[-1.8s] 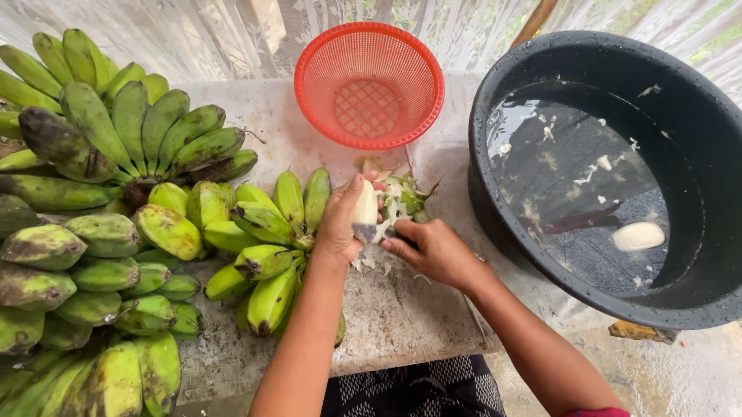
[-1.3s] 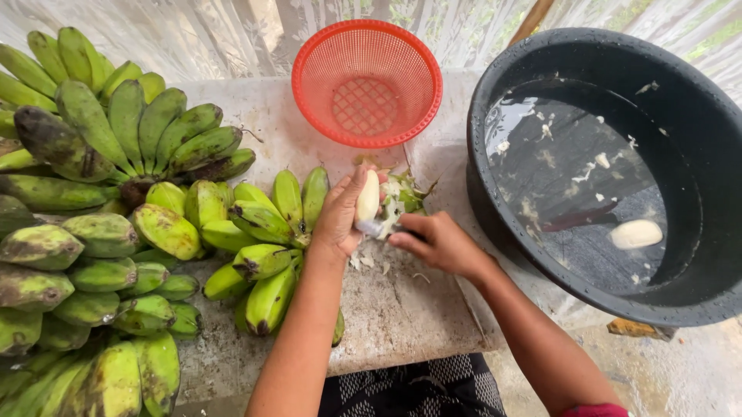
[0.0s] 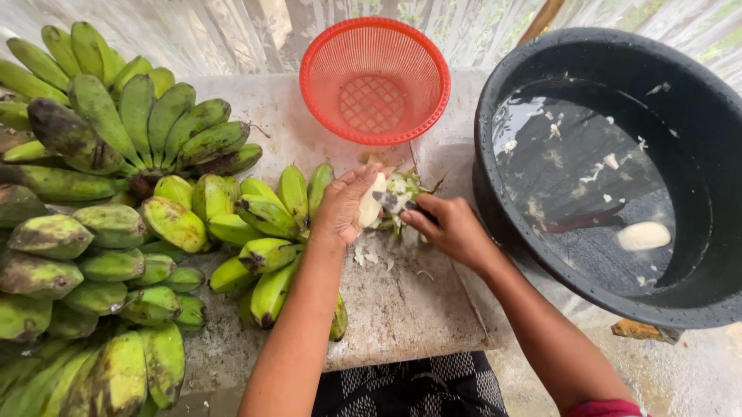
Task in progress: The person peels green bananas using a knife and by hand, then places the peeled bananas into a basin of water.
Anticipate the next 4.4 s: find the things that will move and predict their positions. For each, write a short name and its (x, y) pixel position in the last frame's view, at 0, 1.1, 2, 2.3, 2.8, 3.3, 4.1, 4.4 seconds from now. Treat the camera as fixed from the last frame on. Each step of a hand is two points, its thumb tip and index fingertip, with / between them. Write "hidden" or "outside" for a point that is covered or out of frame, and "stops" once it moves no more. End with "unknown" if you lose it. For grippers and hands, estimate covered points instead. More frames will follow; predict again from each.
small kitchen knife: (401, 204) (413, 188) (395, 226) (423, 182) (401, 214) (425, 187) (428, 182) (401, 219)
left hand: (371, 171)/(379, 169) (369, 172)/(384, 170) (365, 167)/(379, 172) (371, 184)/(383, 170) (349, 174)/(383, 168) (366, 182)/(388, 182) (359, 176)/(393, 182) (344, 178)/(377, 175)
right hand: (406, 215)/(409, 222) (408, 198)/(415, 210) (396, 239)/(404, 239) (420, 192)/(420, 205) (400, 229)/(406, 233) (430, 192)/(413, 195) (440, 187)/(419, 191) (404, 240)/(402, 200)

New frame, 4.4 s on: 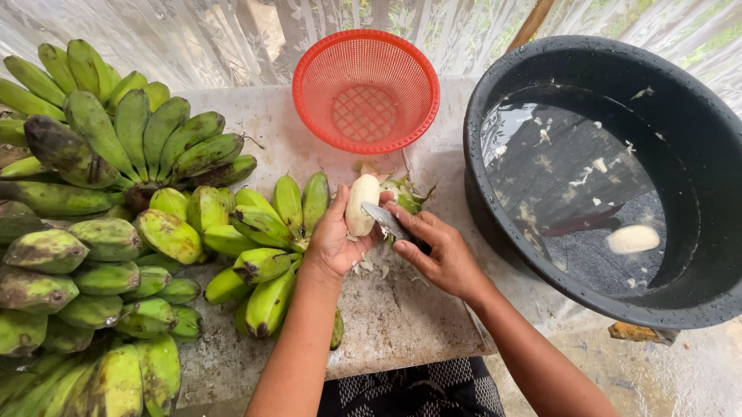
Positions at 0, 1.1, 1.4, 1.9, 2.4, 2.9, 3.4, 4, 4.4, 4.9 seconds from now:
small kitchen knife: (394, 227) (387, 237) (383, 231) (382, 236) (386, 227) (426, 209) (415, 201) (587, 165) (454, 196) (356, 219)
peeled white banana: (362, 205) (373, 200) (370, 200) (372, 202) (376, 209) (383, 209) (388, 213) (519, 163) (559, 180) (616, 204)
short green banana: (314, 203) (314, 203) (314, 203) (314, 203) (314, 203) (314, 203) (314, 203) (314, 203) (314, 203) (335, 240)
left hand: (338, 187)/(370, 184) (353, 181)/(374, 174) (351, 182)/(369, 170) (354, 190)/(370, 173) (362, 198)/(374, 178) (394, 221)/(354, 157) (398, 229)/(363, 161) (367, 219)/(367, 196) (287, 225)/(255, 185) (277, 235)/(262, 210)
right hand: (398, 248)/(395, 209) (396, 255)/(384, 221) (395, 253)/(382, 219) (395, 252)/(380, 220) (401, 247)/(388, 214) (429, 211)/(409, 188) (420, 212)/(403, 188) (528, 171)/(527, 171) (447, 164)/(435, 142) (346, 251)/(360, 223)

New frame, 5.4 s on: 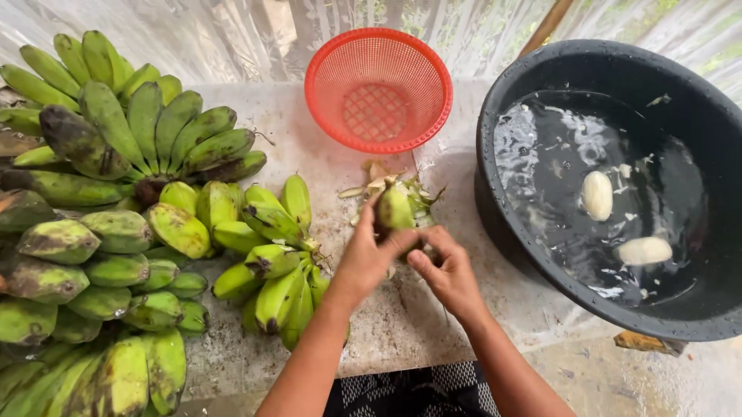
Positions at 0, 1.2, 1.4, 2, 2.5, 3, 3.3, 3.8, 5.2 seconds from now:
small kitchen knife: (417, 247) (391, 210) (406, 226) (429, 197) (395, 218) (397, 219) (433, 205) (440, 208) (393, 232)
short green banana: (395, 210) (388, 200) (378, 198) (361, 191) (378, 197) (378, 199) (395, 213) (372, 196) (364, 207)
left hand: (415, 235)/(385, 196) (383, 219)/(374, 178) (377, 219)/(378, 180) (352, 185)/(354, 173) (357, 190)/(377, 184) (364, 197)/(373, 182) (389, 214)/(388, 188) (350, 185)/(368, 170) (348, 195)/(371, 195)
right hand: (412, 259)/(410, 240) (395, 225)/(391, 207) (403, 201)/(406, 214) (418, 217)/(442, 163) (389, 235)/(405, 177) (392, 234)/(407, 182) (436, 189)/(422, 187) (443, 194)/(428, 167) (386, 250)/(379, 207)

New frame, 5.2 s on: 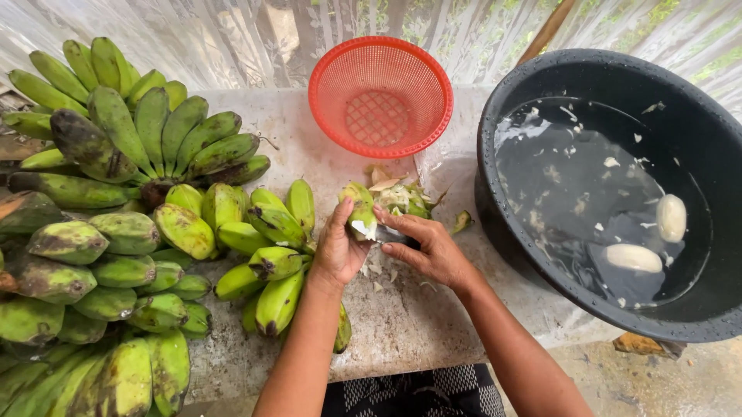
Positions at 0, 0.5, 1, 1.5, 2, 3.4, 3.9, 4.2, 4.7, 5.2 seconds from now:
small kitchen knife: (388, 235) (388, 237) (391, 215) (394, 211) (392, 231) (406, 227) (427, 200) (389, 229) (392, 225) (384, 219)
short green banana: (359, 211) (355, 203) (365, 198) (362, 197) (358, 194) (372, 201) (360, 198) stops
left hand: (344, 199)/(366, 199) (339, 196)/(356, 188) (359, 206)/(355, 176) (362, 203)/(356, 176) (372, 206)/(355, 177) (387, 213)/(367, 179) (349, 201)/(354, 181) (348, 202)/(358, 186) (348, 201)/(361, 187) (348, 200)/(352, 186)
right hand: (382, 252)/(374, 210) (394, 224)/(377, 218) (389, 229)/(392, 177) (387, 215)/(378, 189) (390, 213)/(385, 194) (400, 196)/(385, 187) (417, 216)/(423, 182) (382, 243)/(383, 195) (388, 241)/(382, 204) (381, 233)/(381, 201)

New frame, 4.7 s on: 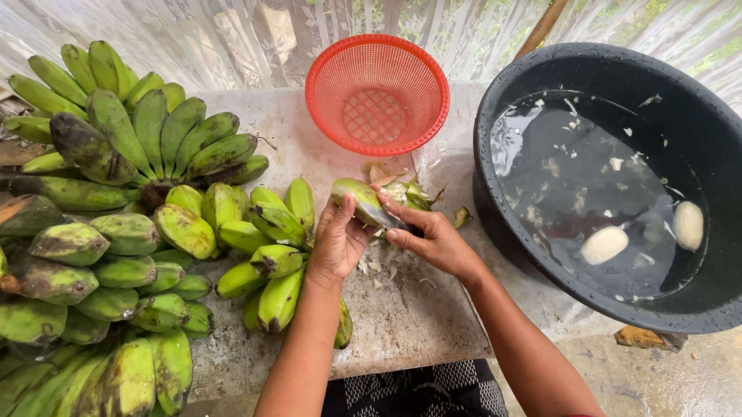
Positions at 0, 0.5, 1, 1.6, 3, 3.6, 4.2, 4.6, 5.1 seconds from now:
small kitchen knife: (392, 221) (384, 216) (387, 214) (388, 217) (397, 208) (399, 191) (392, 211) (395, 207) (398, 215)
short green banana: (358, 200) (357, 199) (360, 194) (363, 196) (371, 202) (381, 205) (373, 199) stops
left hand: (347, 198)/(360, 184) (347, 197)/(351, 183) (360, 208)/(353, 178) (361, 204)/(357, 174) (356, 200)/(364, 177) (370, 208)/(370, 181) (383, 210)/(374, 181) (387, 209)/(376, 179) (368, 208)/(367, 180)
right hand: (388, 238)/(382, 201) (381, 230)/(381, 198) (387, 229)/(386, 182) (386, 233)/(386, 184) (400, 221)/(393, 186) (404, 200)/(393, 186) (391, 227)/(385, 184) (393, 212)/(385, 184) (399, 226)/(393, 190)

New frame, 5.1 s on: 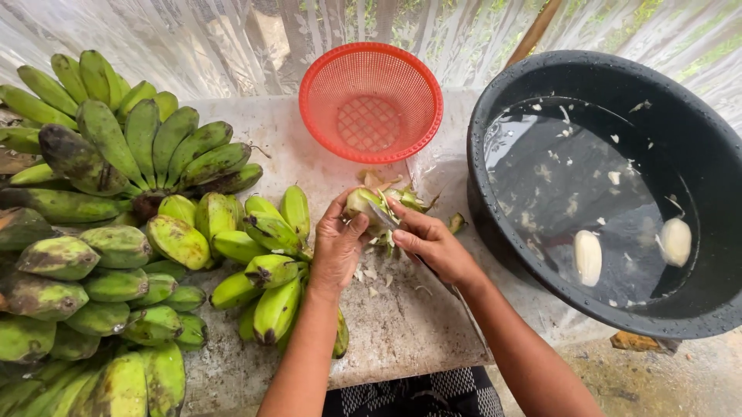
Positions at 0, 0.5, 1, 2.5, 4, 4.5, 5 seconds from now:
small kitchen knife: (392, 224) (391, 221) (389, 222) (378, 218) (379, 236) (377, 223) (376, 226)
short green banana: (366, 208) (366, 208) (363, 205) (356, 204) stops
left hand: (362, 218)/(360, 189) (364, 217)/(359, 187) (351, 212)/(352, 187) (360, 218)/(353, 188) (335, 206)/(346, 193) (340, 208)/(345, 193) (342, 208)/(344, 183)
right hand: (393, 235)/(386, 198) (395, 233)/(385, 203) (390, 228)/(379, 194) (377, 231)/(371, 195) (375, 253)/(375, 204) (377, 237)/(376, 206) (378, 242)/(388, 187)

